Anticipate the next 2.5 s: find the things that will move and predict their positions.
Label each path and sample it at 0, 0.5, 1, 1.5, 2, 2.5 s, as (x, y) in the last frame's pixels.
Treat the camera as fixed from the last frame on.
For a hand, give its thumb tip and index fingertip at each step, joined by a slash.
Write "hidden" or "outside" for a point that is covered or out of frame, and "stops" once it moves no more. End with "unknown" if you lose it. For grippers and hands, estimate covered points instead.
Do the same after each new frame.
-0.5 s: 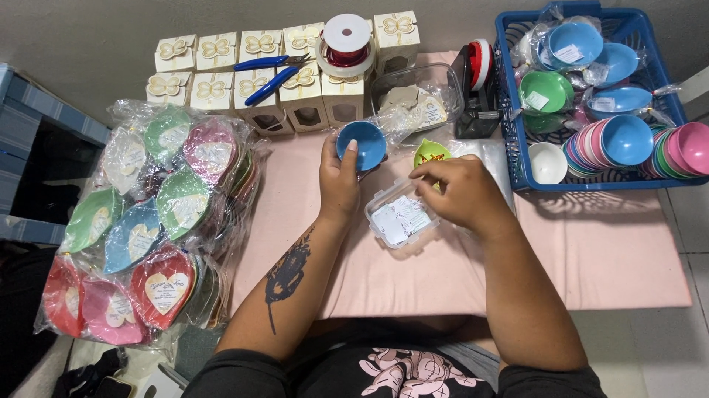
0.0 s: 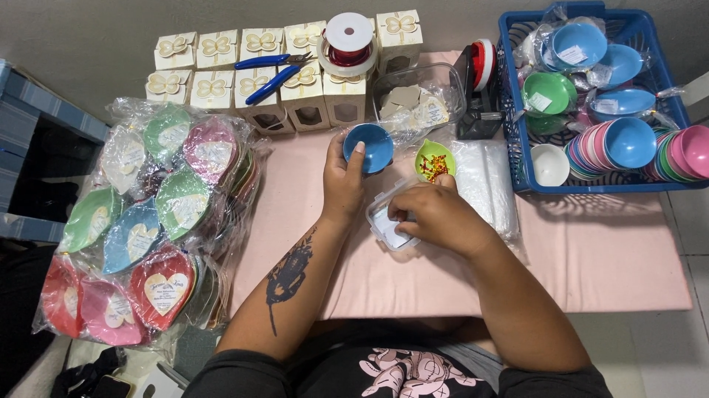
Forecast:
small blue bowl in clear plastic bag: (368, 148) (372, 150) (372, 153) (381, 155) (387, 159) (388, 159)
small white printed paper label: hidden (398, 206) (444, 129) (421, 147) (429, 152) (412, 154)
left hand: (351, 145)/(348, 133) (357, 145)/(357, 134) (363, 143)/(364, 132) (372, 147)/(370, 135) (379, 151)/(376, 136) (382, 151)/(373, 133)
right hand: (403, 227)/(394, 215) (407, 199)/(399, 198) (459, 129)/(471, 117) (449, 140)/(439, 134) (435, 148)/(437, 137) (422, 156)/(428, 142)

